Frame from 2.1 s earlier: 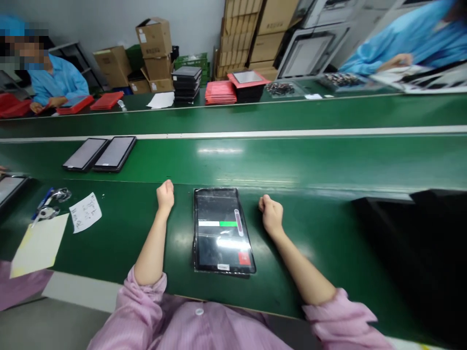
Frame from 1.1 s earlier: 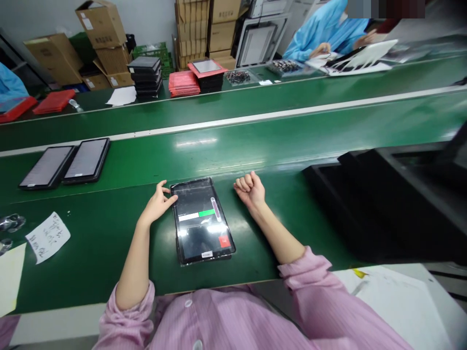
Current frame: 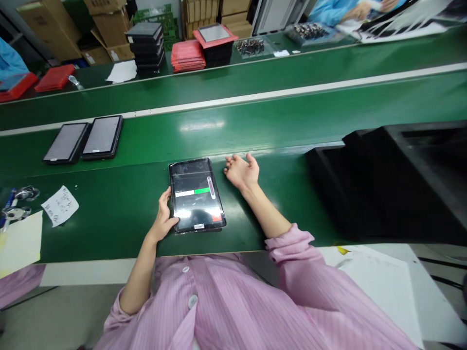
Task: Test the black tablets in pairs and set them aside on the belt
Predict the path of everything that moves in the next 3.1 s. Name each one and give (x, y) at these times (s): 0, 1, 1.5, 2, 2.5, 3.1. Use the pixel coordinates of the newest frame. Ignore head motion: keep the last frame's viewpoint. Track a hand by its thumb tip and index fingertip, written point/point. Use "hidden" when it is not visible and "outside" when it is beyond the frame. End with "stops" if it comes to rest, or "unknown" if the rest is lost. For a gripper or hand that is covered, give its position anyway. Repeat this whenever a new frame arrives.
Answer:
black tablet: (196, 194) (197, 195) (197, 196) (200, 191) (270, 115) (270, 115)
black tablet: (102, 136) (102, 136) (102, 136) (102, 136) (102, 136) (115, 135)
left hand: (179, 217)/(169, 191) (183, 219)/(173, 193) (187, 237)/(175, 193) (189, 223)/(175, 190) (236, 199)/(240, 185) (148, 156)/(144, 152)
right hand: (247, 151)/(239, 158) (224, 164)/(225, 163) (223, 163)/(225, 165) (237, 158)/(240, 157) (238, 156)/(236, 160) (219, 160)/(222, 150)

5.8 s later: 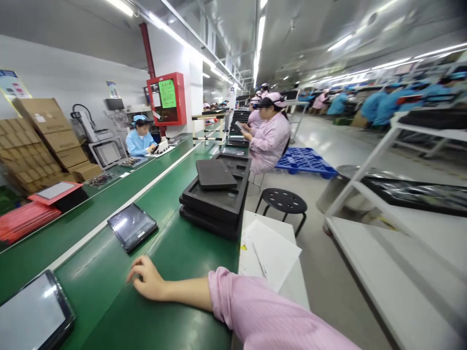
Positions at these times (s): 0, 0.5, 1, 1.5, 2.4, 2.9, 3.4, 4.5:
black tablet: hidden hidden (101, 322) outside stops
right hand: (135, 281)/(128, 284) (135, 276)/(128, 281) (139, 269)/(132, 272) (127, 308)/(120, 315) (139, 336)/(134, 340) outside outside (132, 336)/(121, 348)

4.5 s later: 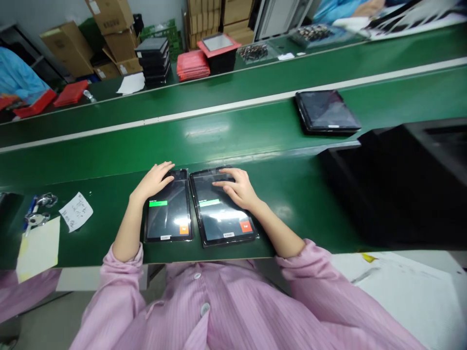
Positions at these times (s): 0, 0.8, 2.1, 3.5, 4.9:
left hand: (172, 177)/(174, 167) (176, 185)/(180, 176) (184, 167)/(187, 175) (180, 177)/(185, 169) (170, 209)/(185, 172)

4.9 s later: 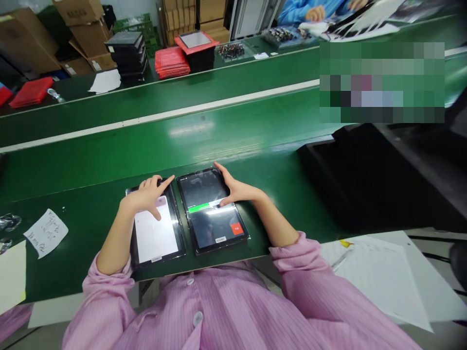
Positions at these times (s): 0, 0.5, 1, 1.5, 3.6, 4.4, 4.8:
pen: (341, 259) (341, 259) (341, 259) (341, 259) (388, 276) (386, 271) (378, 265)
left hand: (158, 217)/(171, 175) (161, 215)/(170, 176) (159, 209)/(173, 193) (158, 209)/(173, 193) unknown
right hand: (219, 205)/(215, 161) (218, 192)/(216, 161) (225, 193)/(227, 184) (224, 193)/(226, 182) (359, 247)/(344, 243) (345, 246)/(348, 252) (340, 245)/(344, 252)

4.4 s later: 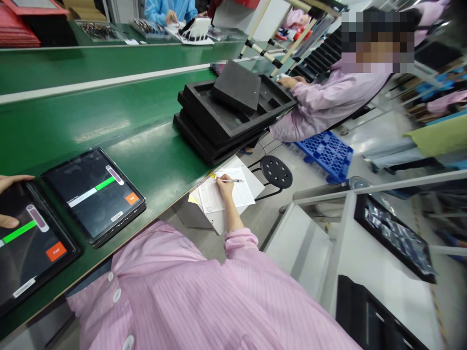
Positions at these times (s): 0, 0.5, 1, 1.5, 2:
pen: (231, 181) (228, 180) (211, 184) stops
right hand: (218, 178)/(220, 181) (216, 179)/(219, 183) (222, 183)/(220, 178) (120, 216)/(112, 213) (107, 187)/(98, 177)

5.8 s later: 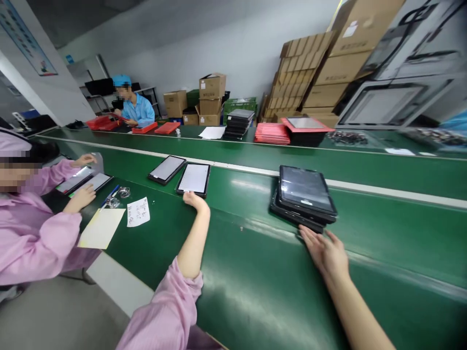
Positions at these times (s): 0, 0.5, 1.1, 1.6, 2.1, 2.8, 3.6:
black tablet: (298, 217) (327, 224) stops
black tablet: (167, 169) (167, 169) (178, 167) (204, 199) (231, 259) stops
black tablet: (194, 178) (194, 178) (210, 176) (260, 215) (299, 286) stops
left hand: (190, 187)/(191, 185) (156, 184)/(164, 180) (169, 183)/(177, 183) (211, 216)/(218, 220) (234, 345)/(247, 345) (212, 303)/(216, 269) (211, 281)/(205, 249)
right hand: (321, 226)/(320, 224) (208, 207)/(206, 206) (221, 189)/(221, 195) (276, 246)/(278, 243) outside outside/(345, 329) (292, 320)/(294, 290)

